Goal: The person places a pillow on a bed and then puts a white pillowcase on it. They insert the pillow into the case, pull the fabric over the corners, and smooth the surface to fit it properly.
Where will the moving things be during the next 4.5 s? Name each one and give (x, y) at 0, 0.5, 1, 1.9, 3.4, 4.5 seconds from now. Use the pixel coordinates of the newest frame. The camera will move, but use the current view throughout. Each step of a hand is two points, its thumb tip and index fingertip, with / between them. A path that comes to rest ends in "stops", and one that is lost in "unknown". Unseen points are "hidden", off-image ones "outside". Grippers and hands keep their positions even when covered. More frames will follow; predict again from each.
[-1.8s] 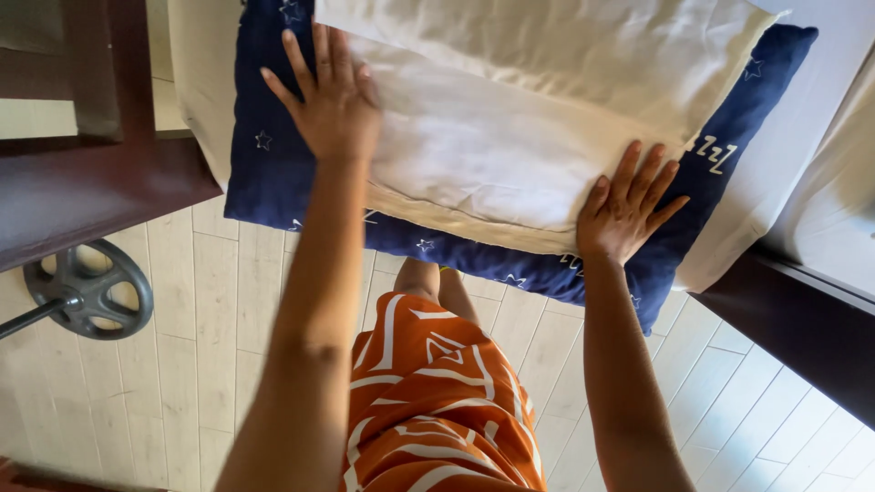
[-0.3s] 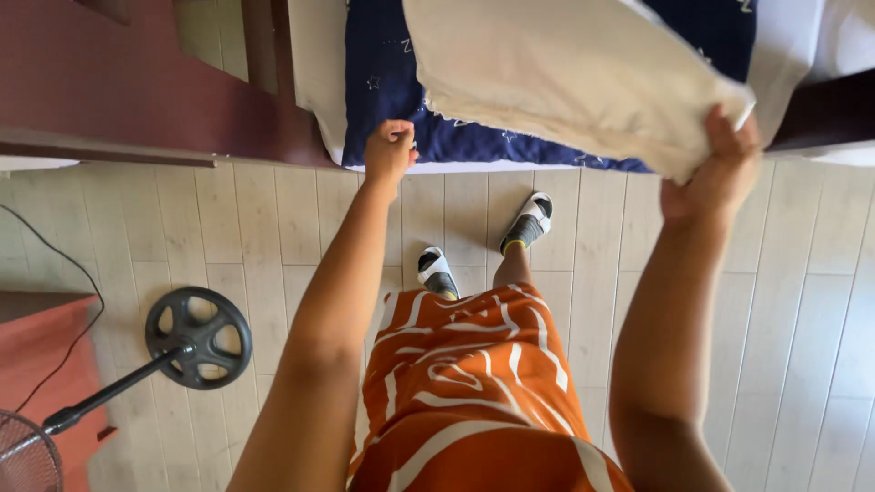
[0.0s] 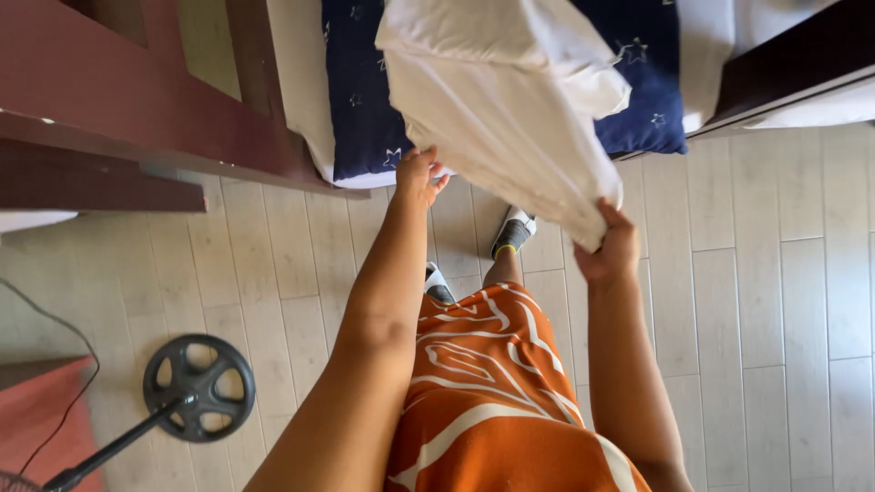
white pillowcase: (506, 102) (497, 130) (517, 131) (511, 114) (538, 121) (513, 119)
left hand: (431, 145)/(424, 146) (388, 149)/(396, 155) (446, 203)/(449, 198) (486, 182)/(490, 194) (448, 207)/(453, 211) (450, 176)/(456, 192)
right hand: (604, 198)/(597, 183) (546, 218)/(555, 189) (469, 193)/(469, 185) (540, 127)/(535, 125) (693, 20)/(691, 26) (502, 99)/(511, 118)

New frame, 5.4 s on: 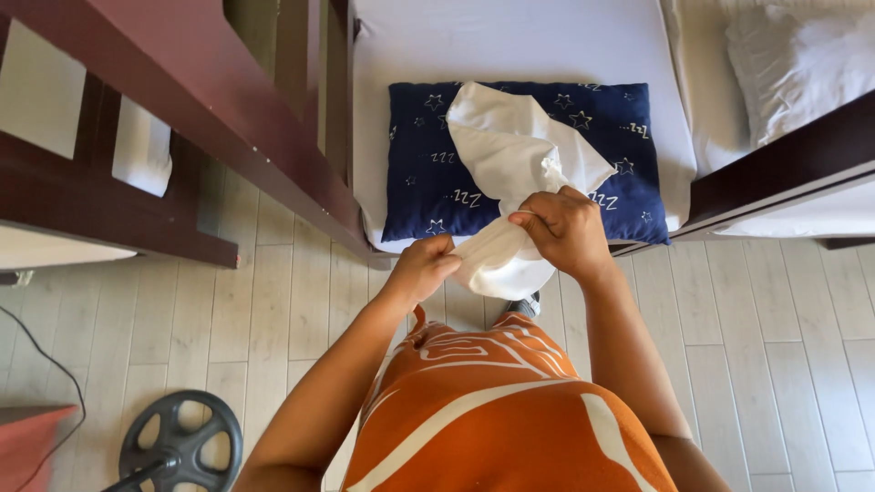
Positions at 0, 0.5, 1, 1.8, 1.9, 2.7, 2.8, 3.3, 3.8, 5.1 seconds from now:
white pillowcase: (520, 184) (507, 196) (520, 260) (521, 235) (519, 237) (514, 242) (530, 250) (583, 284) (524, 268) (508, 250)
left hand: (455, 257)/(452, 263) (384, 180)/(401, 176) (558, 208)/(548, 193) (539, 226)/(532, 209) (537, 228)/(530, 218) (520, 246)/(505, 217) (532, 267)/(514, 232) (568, 244)/(569, 230) (485, 236)/(486, 218) (491, 229)/(490, 215)
right hand: (510, 219)/(522, 217) (544, 253)/(550, 246) (552, 222)/(540, 214) (574, 221)/(564, 218) (563, 222)/(557, 218) (572, 229)/(564, 218) (602, 247)/(594, 234) (596, 265)/(603, 239) (537, 257)/(554, 232) (509, 248)/(526, 227)

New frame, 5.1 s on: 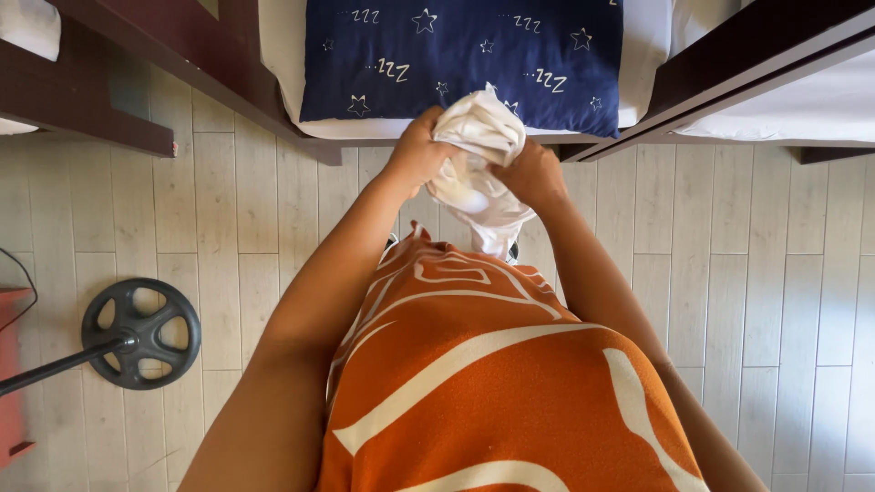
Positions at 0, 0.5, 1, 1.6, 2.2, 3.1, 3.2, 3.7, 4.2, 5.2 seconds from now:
white pillowcase: (479, 167) (475, 169) (486, 158) (479, 166) (470, 165) (477, 171) (465, 166) (505, 162) (556, 153) (512, 153)
left hand: (460, 141)/(461, 124) (443, 150)/(440, 131) (469, 155)/(461, 127) (452, 154)/(450, 128) (452, 144)/(446, 123) (466, 153)/(477, 138) (455, 143)/(462, 134) (496, 179)/(504, 157) (475, 201)/(497, 166) (435, 123)/(461, 106)
right hand: (480, 165)/(501, 140) (471, 177)/(481, 151) (499, 151)/(500, 129) (484, 163)/(487, 137) (472, 160)/(477, 131) (491, 160)/(503, 140) (512, 143)/(530, 131) (503, 149)/(507, 128) (633, 104)/(618, 74) (577, 134)/(571, 93)

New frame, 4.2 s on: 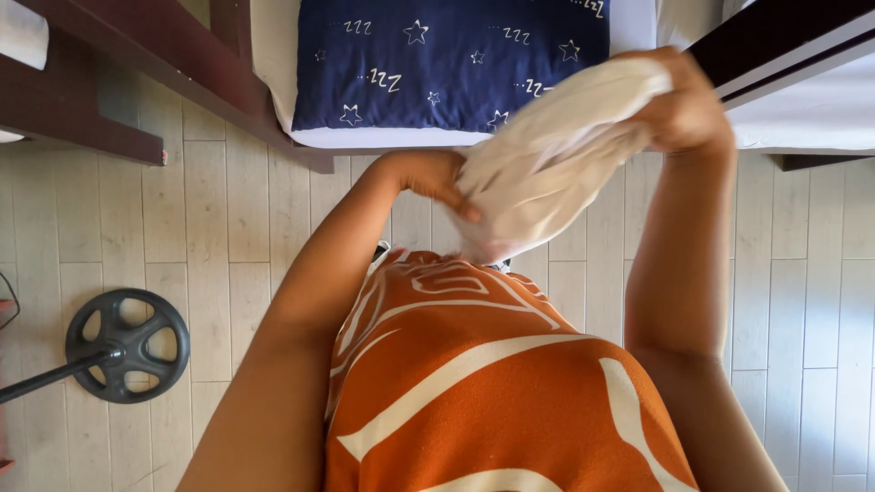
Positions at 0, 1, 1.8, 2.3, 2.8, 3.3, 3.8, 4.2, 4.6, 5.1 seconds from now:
white pillowcase: (554, 157) (510, 157) (510, 167) (505, 165) (488, 158) (484, 153) (493, 153) (491, 162) (490, 146) (495, 167)
left hand: (473, 204)/(495, 170) (435, 126)/(461, 110) (481, 168)/(498, 144) (475, 201)/(498, 168) (478, 139)/(493, 125) (482, 122)/(488, 108) (489, 147)/(487, 104) (476, 184)/(465, 141) (475, 168)/(486, 147) (483, 176)/(492, 136)
right hand: (629, 110)/(615, 80) (574, 139)/(569, 98) (546, 127)/(535, 105) (536, 123)/(530, 102) (511, 147)/(512, 116) (491, 168)/(495, 147) (497, 160)/(510, 141) (492, 158)/(506, 136) (488, 153)/(502, 132) (500, 163)/(505, 145)

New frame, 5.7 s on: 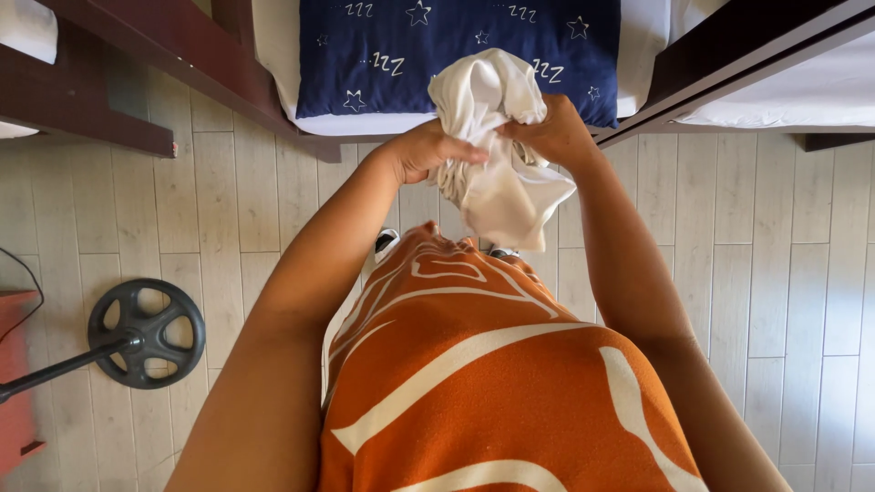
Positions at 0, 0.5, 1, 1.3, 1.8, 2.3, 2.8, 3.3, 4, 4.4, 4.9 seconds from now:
white pillowcase: (498, 144) (488, 140) (503, 148) (486, 146) (487, 150) (486, 161) (446, 145) (499, 140) (481, 123) (491, 126) (492, 130)
left hand: (485, 165)/(499, 131) (473, 139)/(484, 115) (481, 184)/(496, 154) (474, 156)/(481, 118) (480, 182)/(496, 138) (475, 168)/(483, 136) (338, 130)/(329, 130) (484, 173)/(479, 141) (467, 143)/(454, 109) (476, 158)/(460, 121) (366, 116)/(360, 100)
right hand: (500, 132)/(506, 113) (509, 151)/(511, 132) (524, 140)/(525, 118) (510, 151)/(516, 131) (501, 151)/(508, 129) (503, 173)/(506, 148) (542, 150)/(523, 127) (528, 178)/(512, 131) (529, 156)/(508, 131) (523, 147)/(506, 125) (609, 134)/(622, 125)

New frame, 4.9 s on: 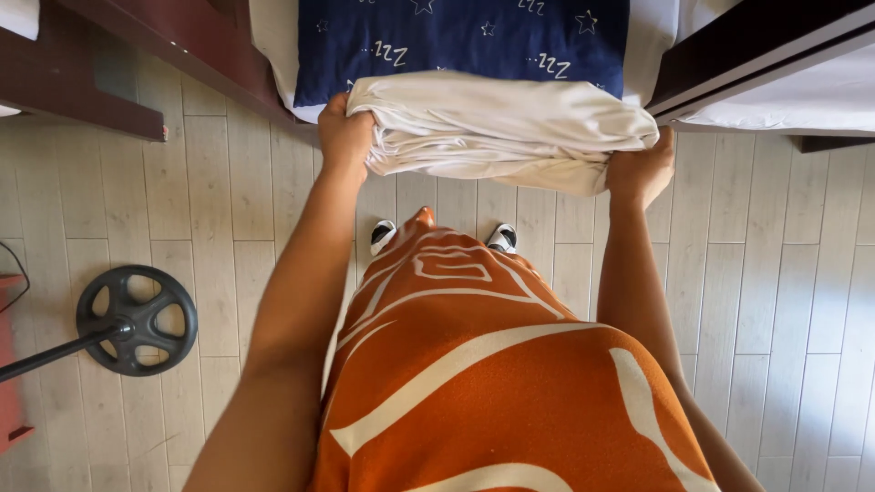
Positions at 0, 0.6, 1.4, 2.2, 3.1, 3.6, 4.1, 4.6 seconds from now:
white pillowcase: (499, 131) (493, 157) (561, 55) (536, 21) outside outside outside outside
left hand: (372, 112)/(366, 96) (369, 134)/(357, 114) outside outside outside outside outside outside
right hand: (617, 138)/(630, 130) (602, 175)/(610, 159) (617, 136)/(619, 134) (569, 85)/(553, 83) (591, 29)/(605, 30) outside outside outside

